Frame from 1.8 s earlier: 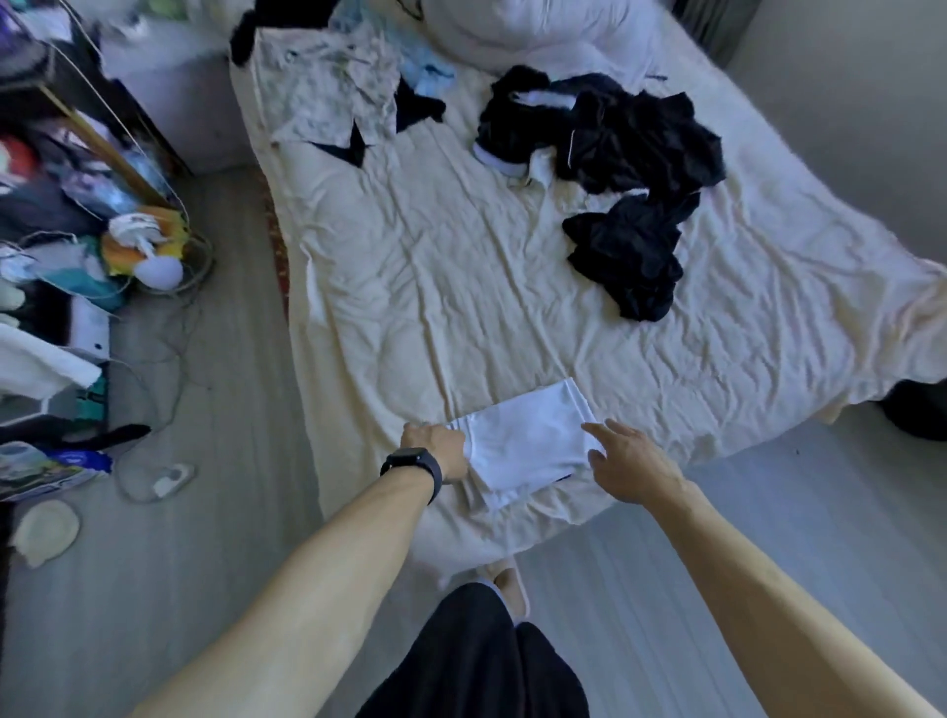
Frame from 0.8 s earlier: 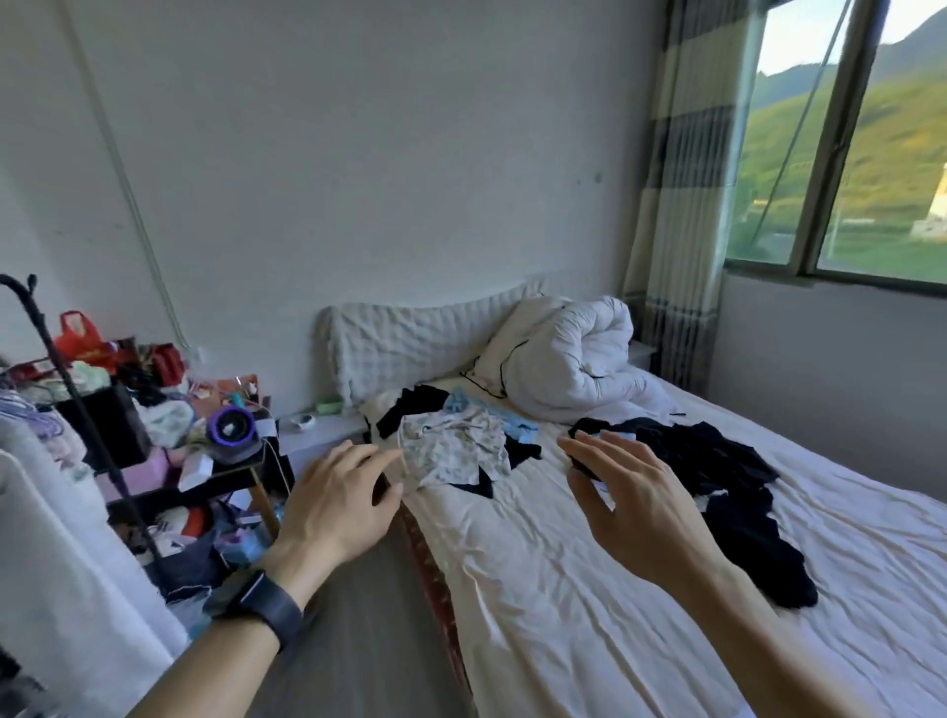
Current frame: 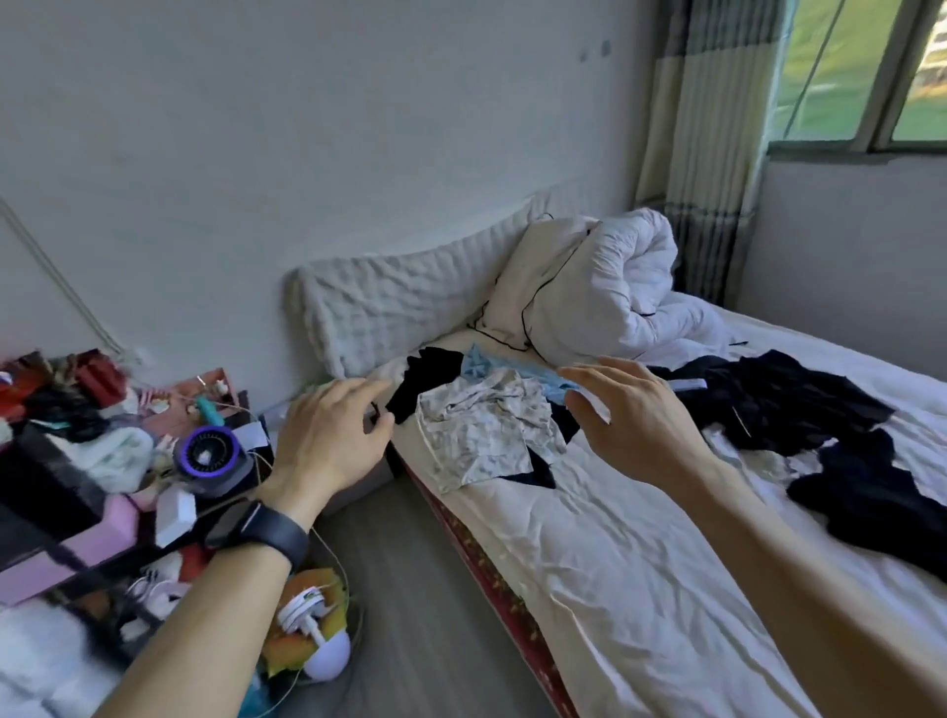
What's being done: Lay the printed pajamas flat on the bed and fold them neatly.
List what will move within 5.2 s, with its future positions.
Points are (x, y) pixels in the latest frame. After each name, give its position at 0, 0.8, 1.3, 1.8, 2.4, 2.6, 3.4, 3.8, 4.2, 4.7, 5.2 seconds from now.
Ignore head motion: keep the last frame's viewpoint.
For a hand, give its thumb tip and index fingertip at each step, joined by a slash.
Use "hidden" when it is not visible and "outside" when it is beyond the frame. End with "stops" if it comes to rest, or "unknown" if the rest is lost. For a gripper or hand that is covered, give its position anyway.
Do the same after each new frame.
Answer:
white printed pajama top: (488, 426) (488, 426) (488, 426) (489, 420) (467, 386) (470, 363) (547, 311) (560, 301) (533, 320) (509, 396) (502, 433)
left hand: (387, 412)/(386, 377) (377, 342)/(383, 334) (398, 363)/(404, 360) (417, 382)/(422, 375) (441, 343)/(448, 340) (472, 293)/(486, 279) (538, 222)/(555, 225) (560, 157)/(567, 171) (529, 184)/(518, 203) (488, 288)/(495, 286) (485, 329)/(488, 337)
right hand: (574, 394)/(563, 376) (456, 327)/(456, 320) (446, 346)/(448, 346) (452, 381)/(462, 397) (481, 328)/(476, 327) (482, 297)/(478, 292) (543, 196)/(533, 189) (534, 230)/(556, 255) (608, 280)/(603, 286) (582, 354)/(578, 358) (587, 398)/(590, 383)

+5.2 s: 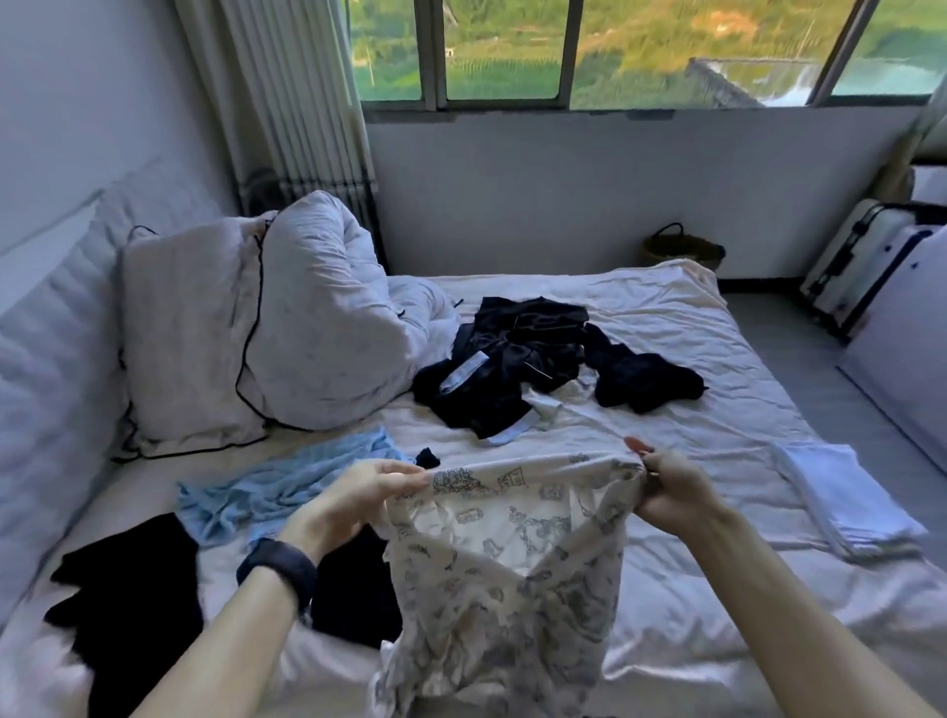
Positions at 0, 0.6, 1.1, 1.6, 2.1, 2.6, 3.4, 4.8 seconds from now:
white printed pajama top: (506, 592) (488, 529) (504, 546) (567, 537) (640, 572) (687, 597) (708, 596) (577, 492)
left hand: (435, 484)/(430, 490) (410, 377)/(426, 390) (401, 431)/(388, 431) (464, 417)/(417, 436) (486, 468)/(462, 480) (509, 508)/(507, 502) (553, 522)/(564, 536) (482, 397)/(476, 400)
right hand: (639, 468)/(618, 447) (627, 398)/(630, 430) (662, 463)/(669, 478) (754, 424)/(750, 427) (816, 446)/(847, 478) (870, 471)/(912, 488) (884, 491)/(894, 517) (629, 394)/(637, 383)

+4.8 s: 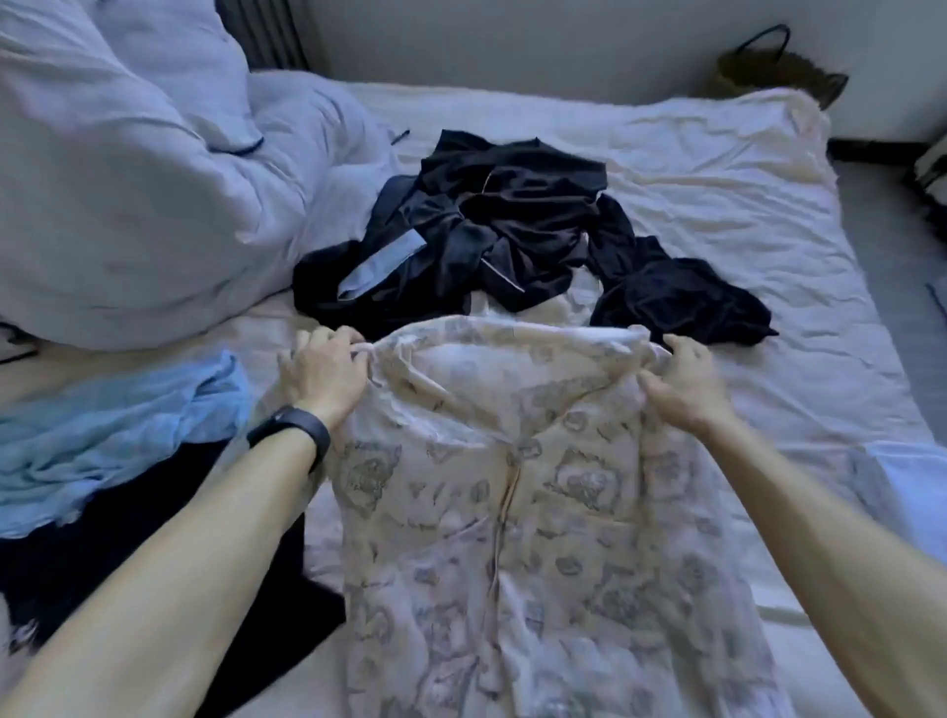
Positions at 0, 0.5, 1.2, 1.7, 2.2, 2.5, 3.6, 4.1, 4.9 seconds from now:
white printed pajama top: (518, 526) (498, 523) (520, 565) (511, 572) (501, 584) (501, 576) (504, 595) (502, 580) (606, 526)
left hand: (363, 348)/(358, 348) outside outside outside outside outside (551, 704)/(547, 663) (650, 564)/(639, 520) (853, 508)/(841, 453)
right hand: (647, 367)/(666, 343) outside/(608, 699) outside outside outside outside (728, 701)/outside outside (942, 498)/outside

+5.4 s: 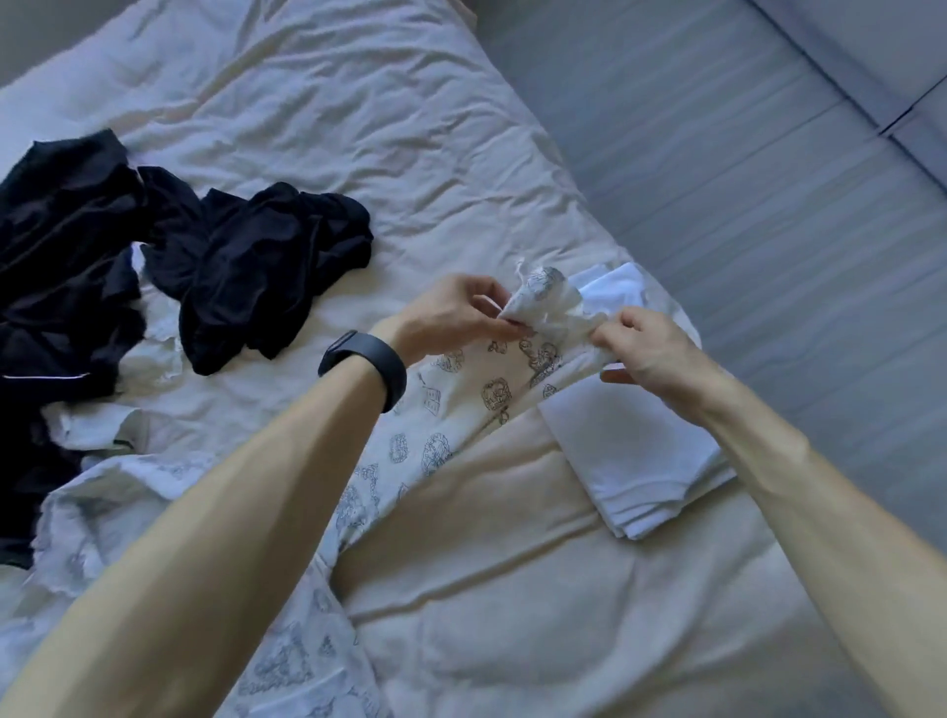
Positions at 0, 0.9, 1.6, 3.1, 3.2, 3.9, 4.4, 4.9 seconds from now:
white printed pajama top: (252, 592) (234, 591) (278, 602) outside outside outside (157, 715) (190, 699)
left hand: (523, 337)/(507, 322) (514, 320)/(496, 322) (513, 333)/(505, 309) (354, 381)/(369, 402) (226, 470)/(244, 524) outside (210, 502)/(199, 484) (231, 469)/(229, 472)
right hand: (587, 334)/(603, 350) (569, 363)/(588, 365) (539, 379)/(585, 398) (400, 475)/(406, 472) (274, 579)/(261, 561) outside (280, 587)/(282, 600) (297, 591)/(298, 602)

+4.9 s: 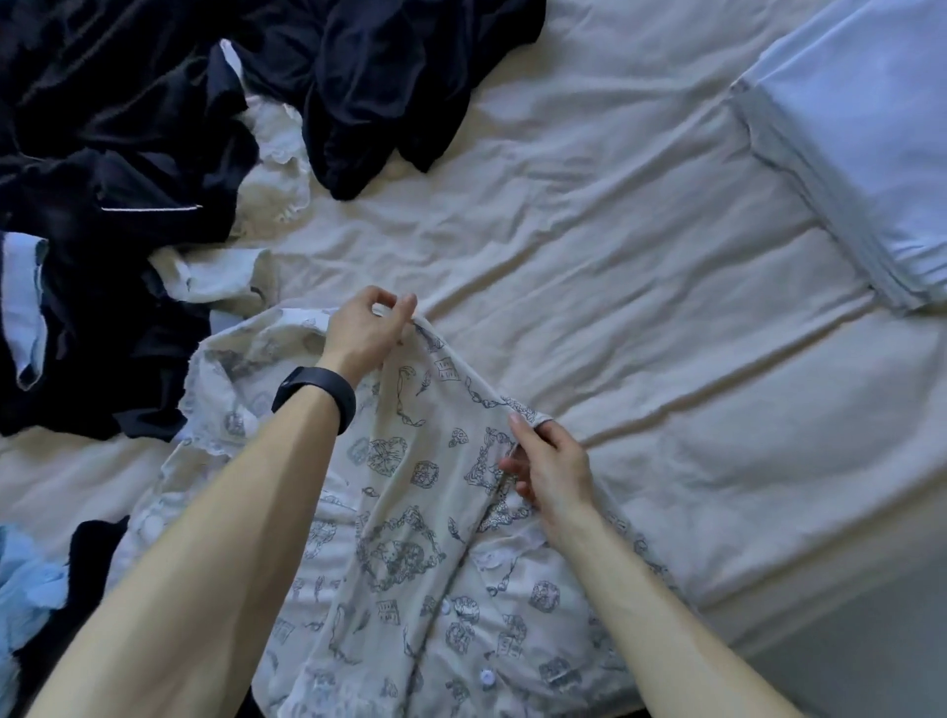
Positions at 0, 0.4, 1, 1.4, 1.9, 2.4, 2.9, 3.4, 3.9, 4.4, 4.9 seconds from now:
white printed pajama top: (422, 533) (415, 537) (390, 550) (364, 584) (353, 605) (359, 612) (349, 576) (349, 576) (349, 576) (214, 714) (212, 701)
left hand: (413, 293)/(399, 306) (405, 321)/(392, 306) (310, 654)/(311, 660) (313, 695)/(299, 704) (312, 703)/(319, 712) (306, 706)/(290, 666) (429, 602)/(377, 554) (434, 647)/(365, 607) outside outside outside
right hand: (512, 419)/(513, 432) (503, 438)/(514, 442) (379, 628)/(422, 625) outside outside outside (392, 505)/(377, 444) (408, 558)/(402, 484) (292, 709)/(300, 617) outside/(233, 645) (218, 711)/(237, 646)

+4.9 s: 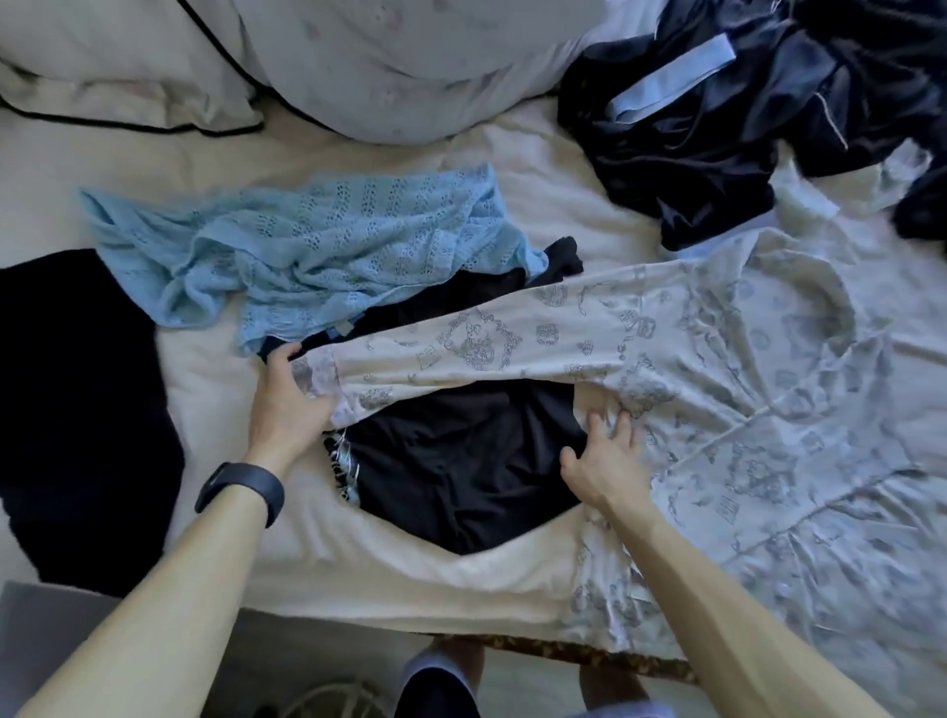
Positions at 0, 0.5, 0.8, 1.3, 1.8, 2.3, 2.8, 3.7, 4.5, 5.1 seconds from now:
white printed pajama top: (747, 444) (703, 423) (693, 417) (685, 428) (693, 419) (707, 420) (814, 473) (786, 472) (739, 439) (774, 434)
left hand: (334, 388)/(301, 347) (329, 366)/(286, 358) (335, 387)/(320, 393) (332, 414)/(336, 421) (326, 391)/(308, 424) (338, 335)/(337, 349) outside/(931, 563) (653, 409)/(643, 367) (604, 393)/(606, 379) (649, 362)/(631, 340)
right hand: (573, 449)/(597, 418) (435, 374)/(429, 367) (393, 427)/(397, 404) (400, 436)/(394, 428) (354, 380)/(347, 344) (360, 283)/(360, 278) (931, 498)/outside (872, 518)/(885, 502) (653, 274)/(659, 267) (777, 346)/(772, 340)

